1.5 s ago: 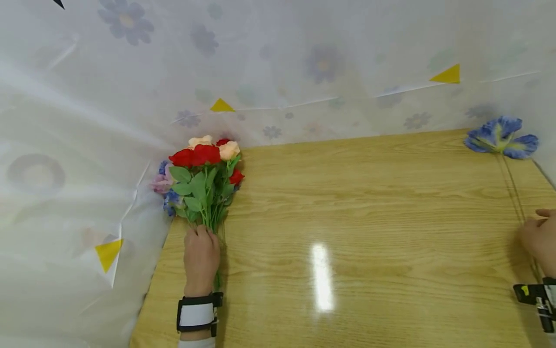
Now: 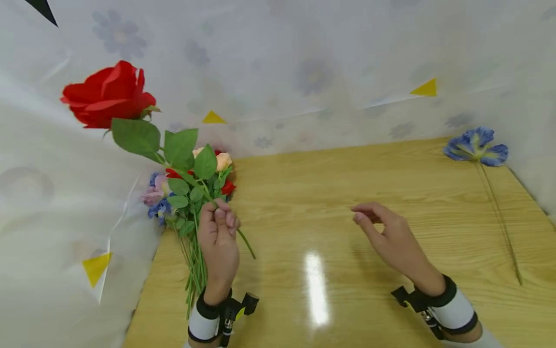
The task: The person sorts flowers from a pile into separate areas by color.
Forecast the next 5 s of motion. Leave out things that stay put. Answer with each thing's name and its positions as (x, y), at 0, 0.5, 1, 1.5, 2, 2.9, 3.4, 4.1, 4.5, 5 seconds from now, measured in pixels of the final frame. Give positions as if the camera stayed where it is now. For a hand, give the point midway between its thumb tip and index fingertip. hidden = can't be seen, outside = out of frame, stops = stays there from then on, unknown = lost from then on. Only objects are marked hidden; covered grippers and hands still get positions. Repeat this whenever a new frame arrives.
red rose: (109, 97) (175, 106) (242, 73) (309, 45) (361, 51) (424, 109) (409, 136) stops
red rose: (175, 173) (175, 173) (175, 173) (175, 173) (175, 173) (165, 162) (169, 142) (177, 120) (182, 115) (186, 92)
left hand: (227, 210) (287, 212) (262, 204) (202, 233) (205, 247) (188, 234) (189, 229) (206, 220) (212, 218) (236, 215)
right hand: (357, 214) (299, 235) (333, 219) (376, 201) (410, 195) (466, 207) (456, 217) (461, 224) (461, 225) (430, 217)

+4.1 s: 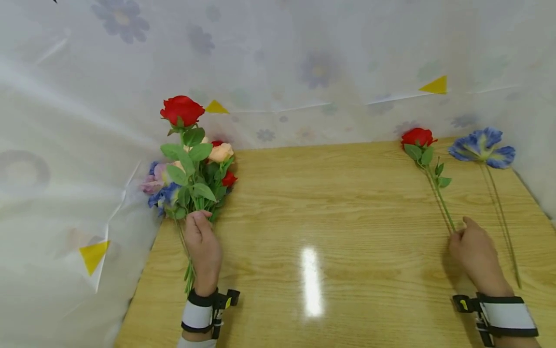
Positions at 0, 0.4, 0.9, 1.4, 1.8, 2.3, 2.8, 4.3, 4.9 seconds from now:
red rose: (182, 110) (189, 105) (193, 82) (240, 68) (280, 68) (219, 87) (261, 69) (449, 90) (445, 121)
left hand: (207, 214) (214, 212) (239, 211) (283, 216) (311, 222) (315, 219) (288, 218) (205, 242) (199, 239)
right hand: (464, 226) (464, 227) (434, 218) (369, 220) (314, 240) (311, 246) (331, 236) (457, 222) (462, 228)

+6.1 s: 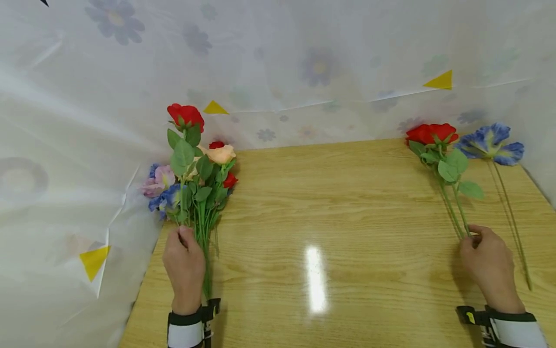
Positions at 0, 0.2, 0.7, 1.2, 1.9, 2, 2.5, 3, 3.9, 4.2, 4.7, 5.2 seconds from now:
red rose: (443, 133) (442, 133) (386, 153) stops
red rose: (186, 117) (187, 103) (215, 73) (265, 44) (309, 54) (305, 59) (295, 83) (400, 93) (418, 135) (429, 133) (445, 133) (449, 133)
blue iris: (165, 200) (165, 200) (165, 200) (165, 200) (165, 200) (165, 200) (165, 200) (165, 200) (168, 199) (172, 196) (175, 185) (155, 176)
left hand: (190, 230) (194, 226) (224, 217) (271, 216) (336, 236) (337, 237) (304, 227) (218, 224) (194, 249) (196, 249) (186, 241) (175, 238)
right hand: (473, 233) (472, 233) (466, 229) (391, 226) (327, 251) (329, 254) (369, 230) (449, 215) (454, 239) (459, 238) (468, 236) (467, 237)

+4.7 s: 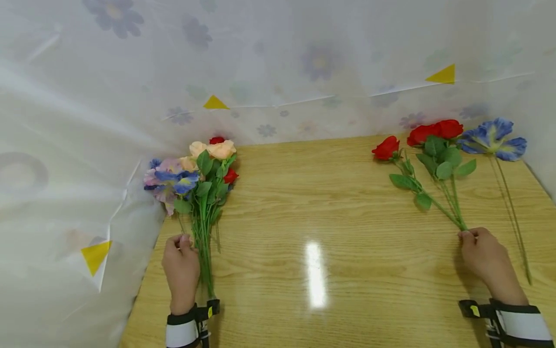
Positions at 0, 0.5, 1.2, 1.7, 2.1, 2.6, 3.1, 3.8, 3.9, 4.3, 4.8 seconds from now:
blue iris: (176, 181) (157, 172) (189, 144) (244, 135) (269, 147) (323, 120) (366, 117) (363, 151) (365, 156) (364, 165) (377, 161)
peach rose: (198, 149) (198, 149) (198, 149) (198, 149) (198, 149) (198, 149) (198, 149) (198, 150) (196, 149) (186, 140) (170, 119)
left hand: (188, 237) (177, 233) (225, 217) (277, 217) (308, 220) (254, 211) (212, 231) (208, 241) (206, 239) (201, 232) (198, 227)
right hand: (469, 232) (468, 233) (385, 226) (310, 244) (310, 243) (353, 220) (385, 208) (389, 215) (389, 217) (388, 227) (390, 227)

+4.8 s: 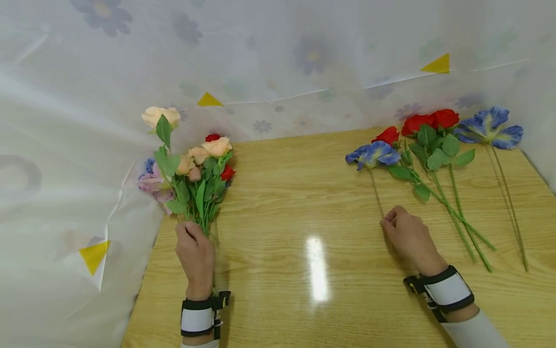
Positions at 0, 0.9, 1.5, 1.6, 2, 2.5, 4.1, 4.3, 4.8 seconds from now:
peach rose: (162, 118) (142, 68) (219, 58) (218, 56) (210, 65) (212, 84) (231, 79) (237, 73) (215, 107)
left hand: (195, 226) (222, 217) (292, 217) (300, 219) (307, 220) (303, 220) (303, 225) (311, 226) (301, 216)
right hand: (387, 220) (350, 219) (300, 239) (301, 242) (309, 240) (361, 219) (478, 201) (392, 217) (334, 237)

